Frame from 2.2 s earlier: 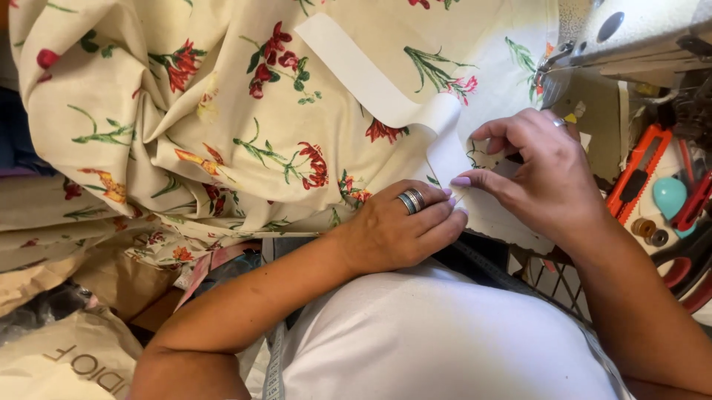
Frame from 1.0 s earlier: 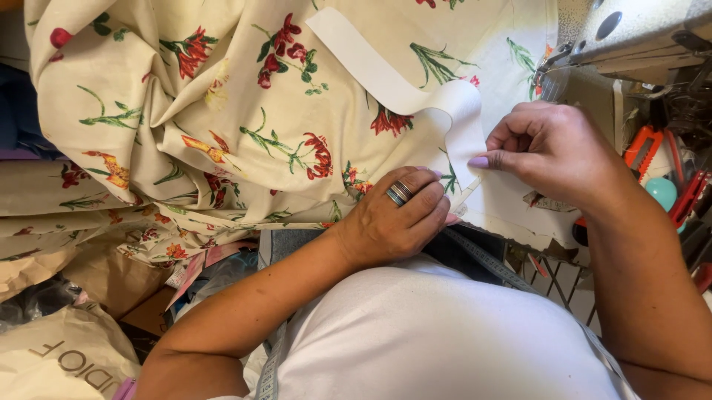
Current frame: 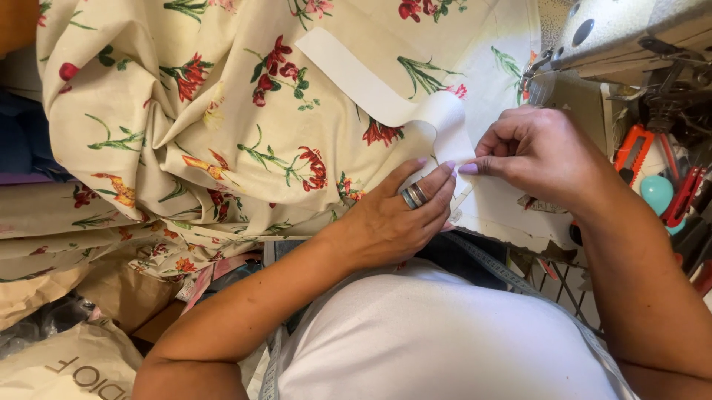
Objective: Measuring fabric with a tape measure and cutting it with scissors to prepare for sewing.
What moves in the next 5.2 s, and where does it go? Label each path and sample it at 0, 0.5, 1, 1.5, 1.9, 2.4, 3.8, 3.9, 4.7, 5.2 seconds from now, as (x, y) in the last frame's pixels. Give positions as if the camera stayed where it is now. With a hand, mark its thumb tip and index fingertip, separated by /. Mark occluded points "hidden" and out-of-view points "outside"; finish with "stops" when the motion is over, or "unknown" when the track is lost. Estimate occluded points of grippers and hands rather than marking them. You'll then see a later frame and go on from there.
white ribbon strip: (397, 111) (395, 113) (395, 112) (394, 113) (393, 113) (393, 113) (386, 112) (385, 112) (401, 106) (417, 110)
cream floral fabric: (279, 120) (278, 120) (277, 120) (276, 122) (276, 122) (276, 122) (276, 118) (276, 116) (300, 89) (317, 89)
left hand: (456, 218)/(453, 190) (455, 218)/(442, 201) (454, 220)/(453, 193) (453, 223)/(454, 185) (452, 220)/(453, 184) (450, 218)/(456, 185) (445, 197)/(454, 188) (444, 209)/(448, 194) (459, 202)/(450, 199) (507, 167)/(519, 156)
right hand: (462, 168)/(483, 163) (462, 167)/(480, 163) (481, 166)/(485, 158) (481, 200)/(477, 184) (483, 199)/(480, 186) (480, 176)/(471, 172) (461, 168)/(475, 163) (460, 165)/(474, 157) (468, 199)/(460, 185) (492, 218)/(482, 207)

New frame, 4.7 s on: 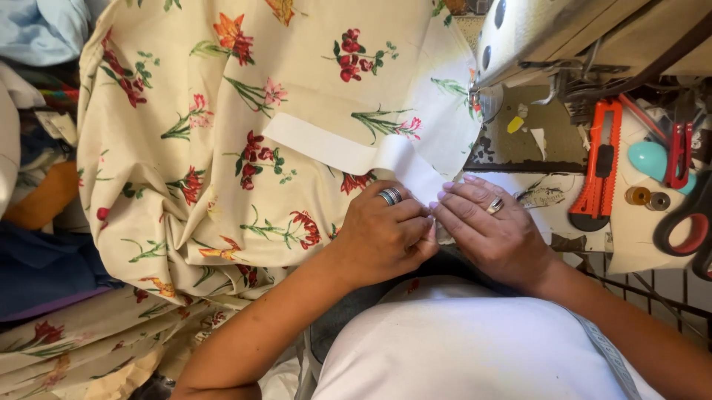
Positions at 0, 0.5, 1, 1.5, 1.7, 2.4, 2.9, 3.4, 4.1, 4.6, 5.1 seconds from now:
left hand: (434, 226)/(427, 225) (464, 185)/(473, 172) (457, 211)/(483, 177) (453, 198)/(457, 192) (442, 198)/(447, 195) (437, 203)/(436, 208) (436, 204)/(438, 205) (434, 198)/(433, 201) (430, 196)/(427, 202) stops
right hand: (440, 222)/(431, 211) (464, 235)/(457, 225) (461, 209)/(465, 214) (483, 230)/(483, 214) (566, 322)/(563, 313) (501, 132)/(471, 130) (490, 139)/(464, 147) (481, 134)/(456, 128) (477, 131)/(455, 130) (495, 138)/(469, 139) (485, 140)/(457, 137)

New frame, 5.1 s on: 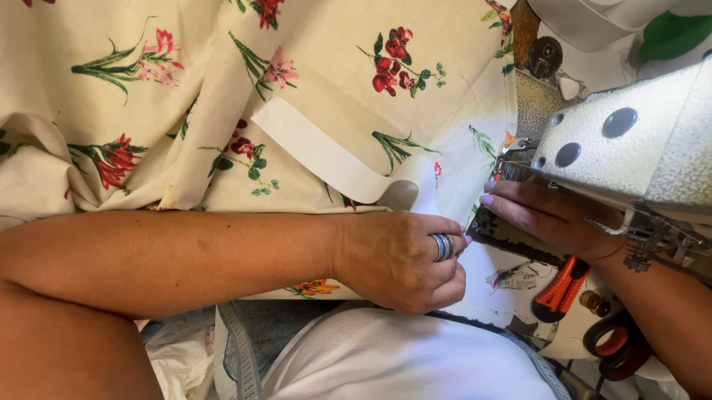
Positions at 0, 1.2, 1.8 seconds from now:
right hand: (506, 210)/(483, 198) (510, 204)/(510, 196) (491, 212)/(478, 210)

